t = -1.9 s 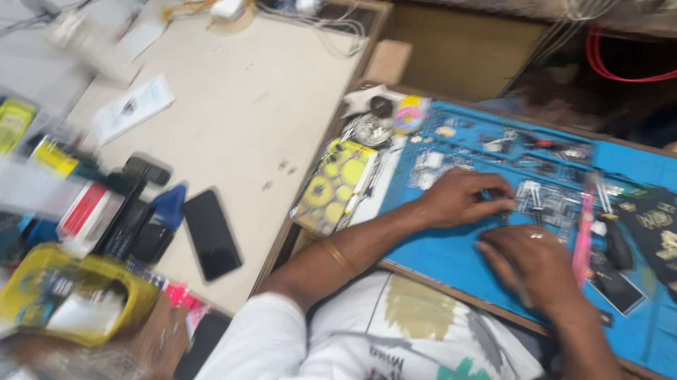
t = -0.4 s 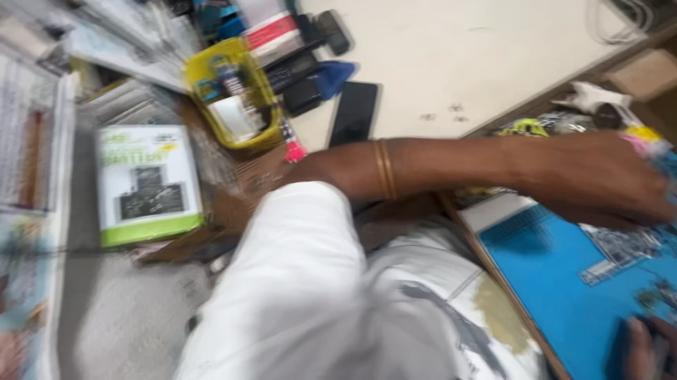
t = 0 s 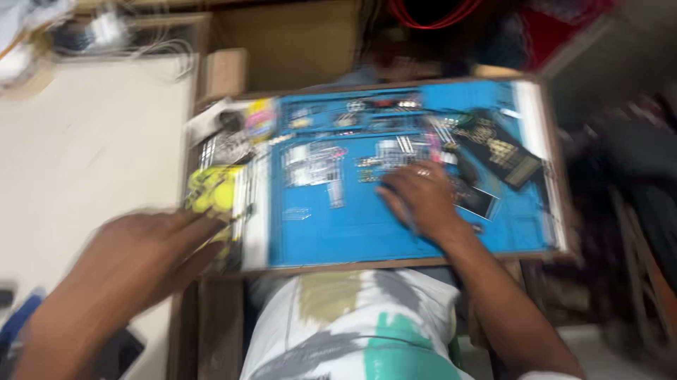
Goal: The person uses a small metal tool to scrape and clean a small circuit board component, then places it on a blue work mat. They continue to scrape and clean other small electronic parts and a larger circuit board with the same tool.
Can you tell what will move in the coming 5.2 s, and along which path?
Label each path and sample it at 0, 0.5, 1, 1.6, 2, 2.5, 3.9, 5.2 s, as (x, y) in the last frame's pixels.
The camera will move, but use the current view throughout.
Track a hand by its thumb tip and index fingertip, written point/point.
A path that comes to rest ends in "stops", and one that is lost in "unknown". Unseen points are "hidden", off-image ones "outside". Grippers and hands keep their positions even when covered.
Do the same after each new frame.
thin metal tweezers: (407, 214) (411, 214) (394, 216) (372, 270) (373, 260) (374, 251) hidden (430, 194)
small dark circuit board: (367, 163) (367, 163) (367, 163) (367, 163) (367, 163) (367, 163) hidden (345, 167)
right hand: (382, 192)/(385, 182) (387, 184)/(392, 172) (370, 188)/(374, 177) (341, 237)/(340, 224) (343, 238)/(341, 223) (343, 233)/(342, 219) outside (410, 174)/(418, 162)

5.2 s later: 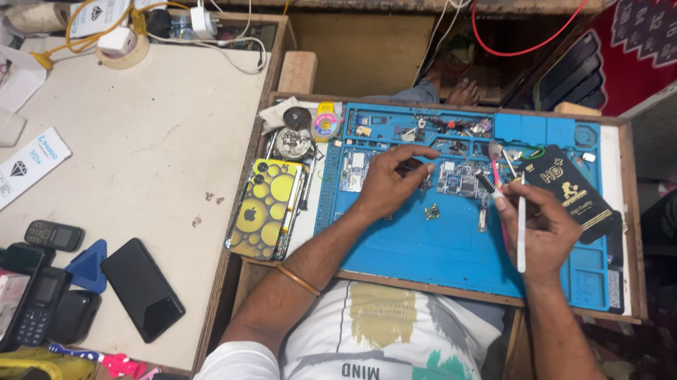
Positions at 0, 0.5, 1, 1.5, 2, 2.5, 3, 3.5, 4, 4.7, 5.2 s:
thin metal tweezers: (521, 224) (512, 226) (509, 225) (513, 215) (516, 215) (501, 228) (493, 237) (500, 241) (499, 247) (500, 248) (505, 250)
small dark circuit board: (426, 179) (430, 177) (436, 181) (444, 185) (452, 190) (460, 194) (460, 210) (467, 208) stops
left hand: (431, 169)/(436, 156) (431, 168)/(437, 155) (435, 177)/(442, 164) (455, 229)/(466, 205) (450, 226)/(469, 219) (451, 203)/(460, 179) (452, 208)/(464, 177) (455, 210)/(461, 195) (454, 198)/(452, 206) (450, 194)/(457, 200) (453, 198)/(461, 200)
right hand: (500, 198)/(512, 188) (490, 204)/(504, 185) (489, 201)/(504, 184) (504, 190)/(515, 183) (500, 192)/(510, 185) (473, 210)/(482, 192) (461, 222)/(469, 201) (473, 214)/(480, 205) (465, 217)/(473, 211) (468, 215)/(478, 213) (471, 214)/(476, 212)

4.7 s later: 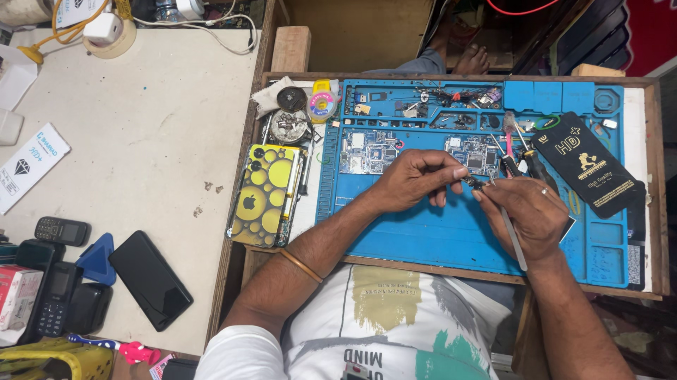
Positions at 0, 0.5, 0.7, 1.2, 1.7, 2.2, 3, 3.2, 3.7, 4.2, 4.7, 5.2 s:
thin metal tweezers: (510, 227) (516, 229) (516, 229) (509, 227) (511, 222) (518, 222) (520, 216) (517, 214) (530, 210) stops
left hand: (456, 172)/(464, 178) (460, 176)/(468, 178) (459, 178)/(467, 179) (459, 174)/(461, 180) (457, 179)/(461, 180) (455, 181)/(459, 181) (456, 182)/(460, 172) (456, 180)/(459, 169) (456, 184)/(463, 181) (455, 179)/(459, 185) (454, 176)/(452, 187) (455, 177)/(461, 179)
right hand: (476, 194)/(487, 192) (479, 192)/(485, 190) (480, 190)/(486, 190) (476, 192)/(484, 188) (478, 189)/(485, 182) (484, 188)/(493, 180) (486, 190)/(498, 170) (485, 192)/(492, 173) (489, 194)/(489, 185) stops

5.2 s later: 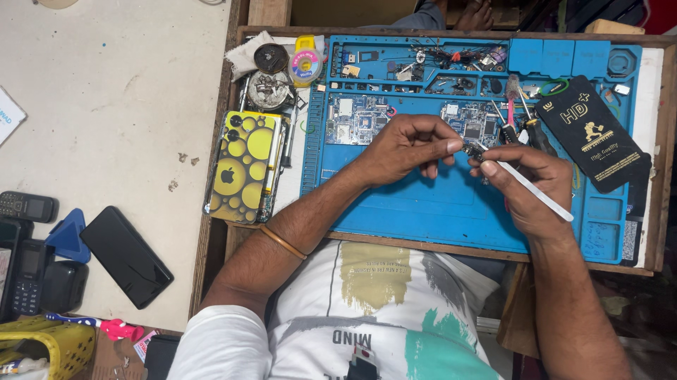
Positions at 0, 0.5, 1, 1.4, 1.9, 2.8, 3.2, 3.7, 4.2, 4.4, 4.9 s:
thin metal tweezers: (527, 185) (529, 186) (525, 185) (514, 189) (504, 193) (501, 186) (527, 191) (523, 185) (510, 184) stops
small dark circuit board: (473, 151) (469, 157) (469, 158) (471, 152) (468, 150) (451, 137) (448, 132) (454, 137) stops
left hand: (452, 145)/(458, 146) (452, 154)/(463, 142) (450, 154)/(460, 143) (453, 153)/(463, 139) (450, 152)/(463, 140) (450, 151)/(452, 126) (448, 143)/(459, 119) stops
right hand: (486, 167)/(484, 156) (483, 171)/(488, 154) (483, 168)/(480, 158) (484, 164)/(490, 152) (471, 165)/(479, 160) (479, 162)/(480, 141) (493, 164)/(481, 148) (488, 162)/(493, 153) (475, 164)/(478, 156) (474, 164)/(481, 156) (475, 163)/(484, 156)

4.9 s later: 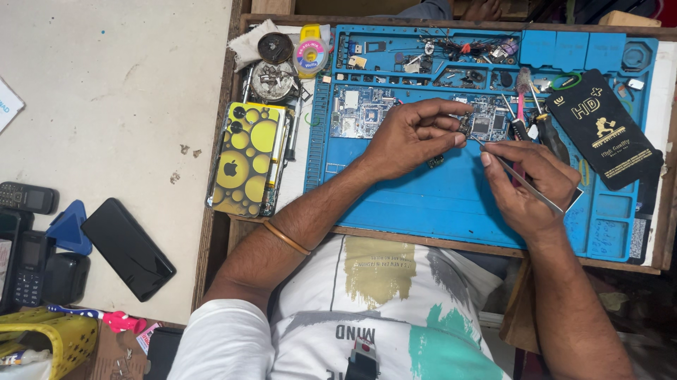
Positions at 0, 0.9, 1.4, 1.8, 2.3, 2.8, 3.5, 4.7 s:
thin metal tweezers: (519, 179) (516, 188) (506, 173) (503, 194) (506, 183) (506, 181) (530, 160) (552, 168)
left hand: (457, 139)/(468, 108) (460, 147)/(474, 118) (458, 144)/(470, 122) (452, 140)/(462, 119) (456, 142)/(465, 121) (455, 142)/(465, 122) (461, 149)/(475, 122) (458, 147)/(462, 123)
right hand: (484, 154)/(494, 147) (477, 160)/(489, 154) (481, 160)/(488, 150) (479, 165)/(485, 162) (480, 157)/(484, 155) (478, 157)/(482, 153) (500, 149)/(503, 145) (521, 153)/(516, 151)

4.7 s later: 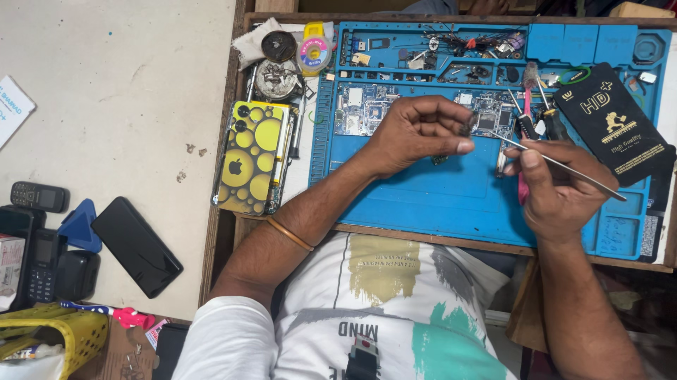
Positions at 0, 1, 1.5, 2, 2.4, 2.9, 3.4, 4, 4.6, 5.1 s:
thin metal tweezers: (561, 166) (516, 176) (528, 175) (526, 171) (509, 182) (511, 177) (510, 177) (506, 183) (513, 183) (514, 170)
small dark circuit board: (471, 125) (466, 132) (464, 140) (470, 129) (464, 120) (469, 136) (471, 137) (472, 134) (463, 110) (478, 133)
left hand: (463, 144)/(467, 120) (467, 151)/(472, 126) (461, 158)/(476, 135) (465, 136)/(465, 132) (460, 125)/(460, 126) (462, 135)/(462, 135) (463, 137)/(463, 137) (465, 142)/(467, 139) (453, 114)/(455, 113) (459, 122)/(468, 130)
right hand: (528, 150)/(523, 148) (488, 155)/(495, 154) (494, 154)/(499, 155) (494, 150)/(501, 149) (487, 158)/(491, 158) (491, 156)/(496, 152) (489, 158)/(495, 154) (487, 158)/(491, 154) (489, 152)/(494, 149) (481, 153)/(496, 139)

